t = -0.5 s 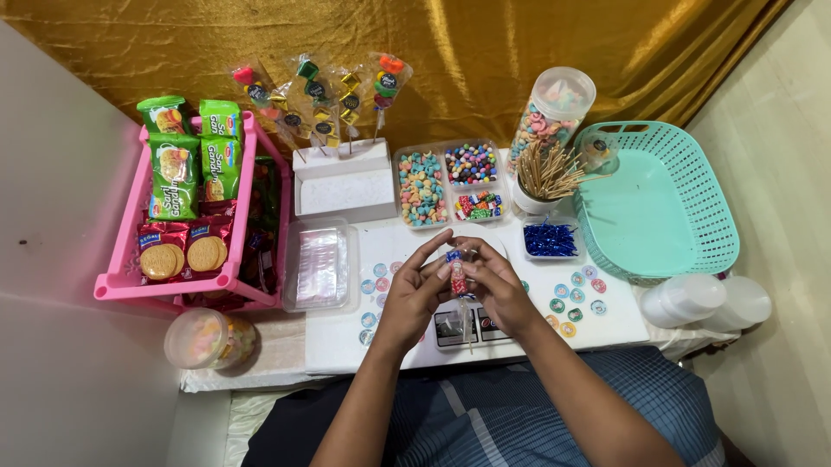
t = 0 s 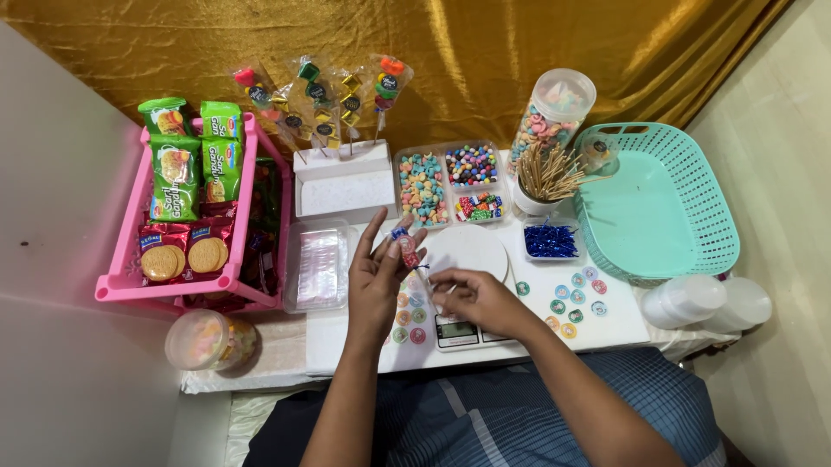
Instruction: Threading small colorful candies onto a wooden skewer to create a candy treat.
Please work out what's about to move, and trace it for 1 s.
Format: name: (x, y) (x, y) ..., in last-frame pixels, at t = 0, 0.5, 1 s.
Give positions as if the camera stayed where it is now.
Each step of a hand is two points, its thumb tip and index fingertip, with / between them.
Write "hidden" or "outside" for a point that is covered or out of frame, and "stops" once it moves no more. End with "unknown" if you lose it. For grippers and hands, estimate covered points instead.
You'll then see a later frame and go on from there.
wrapped candy skewer with blue twist tie: (412, 261) (426, 240) (429, 231)
left hand: (397, 247)/(384, 210) (399, 245)/(382, 213) (440, 259)/(433, 243)
right hand: (434, 301)/(427, 283) (436, 292)/(428, 287) (436, 281)/(430, 280)

